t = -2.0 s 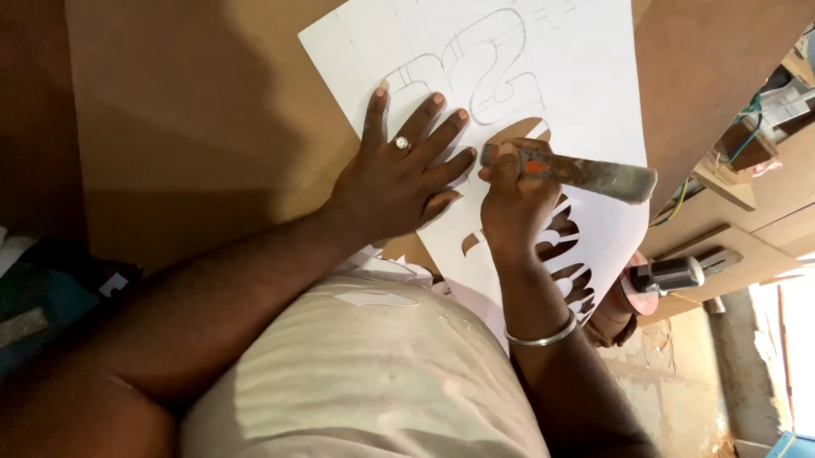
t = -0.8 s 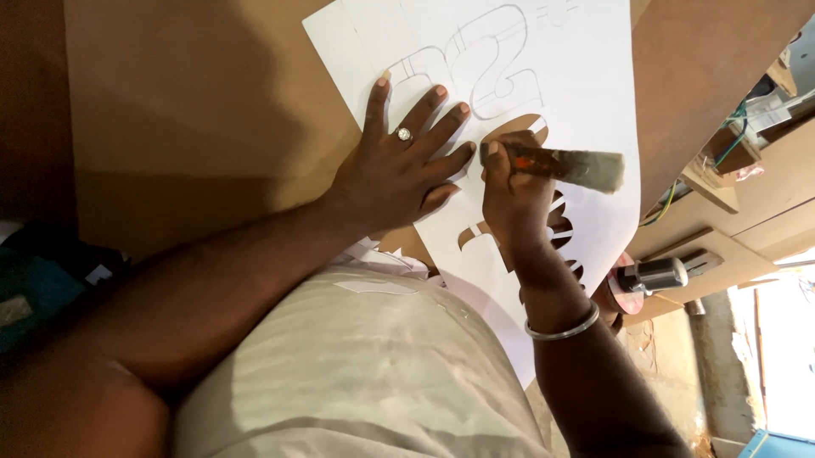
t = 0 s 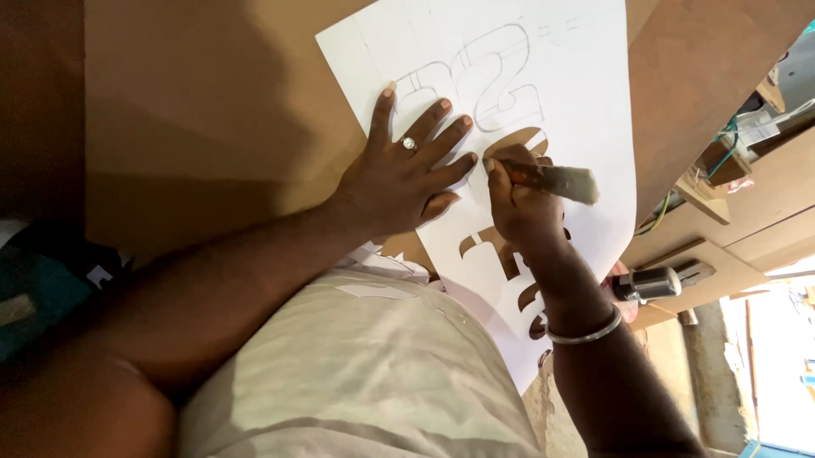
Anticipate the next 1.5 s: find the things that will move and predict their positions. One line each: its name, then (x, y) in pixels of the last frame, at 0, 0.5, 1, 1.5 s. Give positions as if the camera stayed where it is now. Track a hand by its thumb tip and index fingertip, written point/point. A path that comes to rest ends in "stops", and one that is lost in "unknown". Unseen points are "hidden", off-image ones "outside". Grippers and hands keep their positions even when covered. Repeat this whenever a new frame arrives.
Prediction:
flat metal cutting knife with orange mark: (542, 177) (542, 177) (541, 178) (569, 179)

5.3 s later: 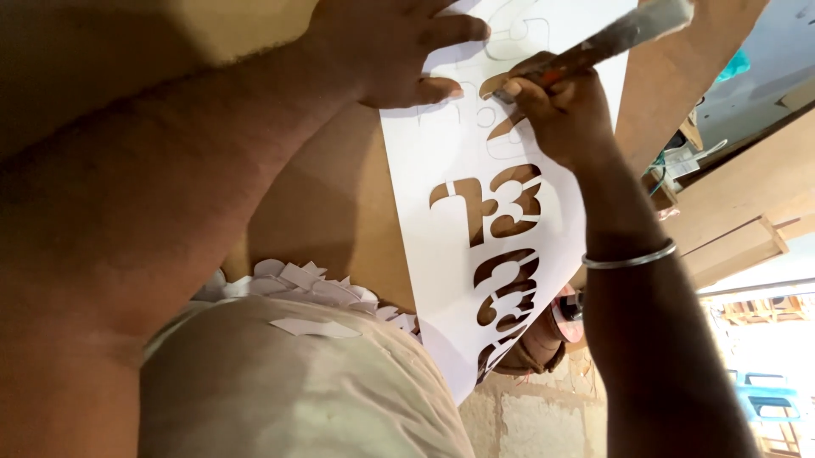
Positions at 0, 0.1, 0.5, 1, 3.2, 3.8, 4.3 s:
flat metal cutting knife with orange mark: (590, 52) (580, 60) (600, 82) (494, 196) (520, 112) (508, 91) (481, 80)
right hand: (505, 82)/(502, 87) (502, 86)/(499, 89) (516, 88)/(515, 84) (474, 140)/(479, 112) (457, 123)/(455, 111) (446, 112)/(442, 101) (435, 105)/(434, 100)

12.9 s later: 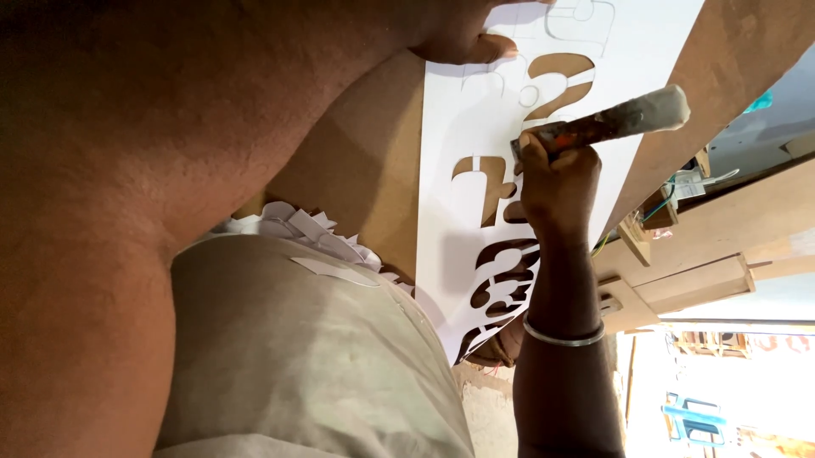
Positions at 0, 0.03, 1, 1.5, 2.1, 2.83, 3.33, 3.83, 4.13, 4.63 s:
flat metal cutting knife with orange mark: (600, 126) (599, 126) (643, 93) (610, 26) (588, 16) (583, 17) (551, 18) (552, 15) (557, 18) (564, 19)
right hand: (525, 139)/(518, 154) (525, 140)/(519, 152) (547, 87)/(549, 82) (518, 55)/(518, 45) (507, 51)/(503, 40) (508, 50)/(508, 44) (501, 55)/(497, 34) (504, 55)/(504, 26) (512, 58)/(500, 37) (522, 62)/(507, 64)

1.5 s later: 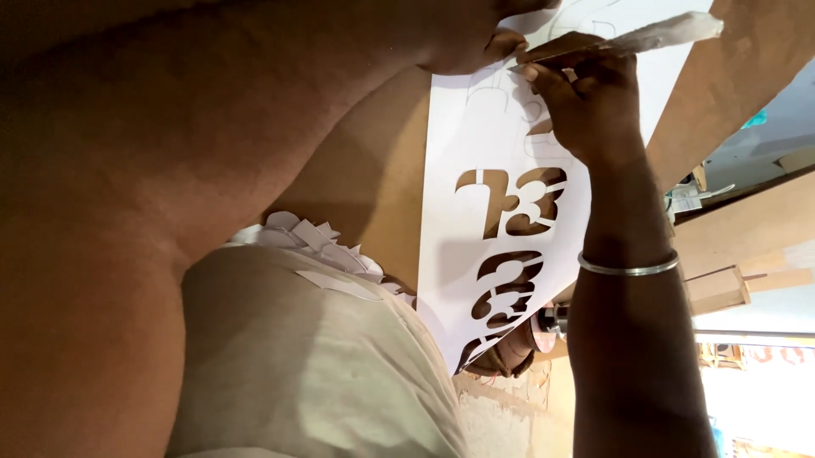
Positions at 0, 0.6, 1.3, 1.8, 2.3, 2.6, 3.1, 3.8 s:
flat metal cutting knife with orange mark: (616, 46) (595, 36) (590, 37) (560, 37) (560, 35) (565, 37) (572, 38) (588, 37)
right hand: (527, 71)/(527, 63) (516, 68)/(513, 58) (517, 67)/(517, 61) (511, 72)/(506, 52) (513, 71)/(514, 44) (521, 74)/(510, 54) (530, 78)/(516, 80) (532, 75)/(529, 87)

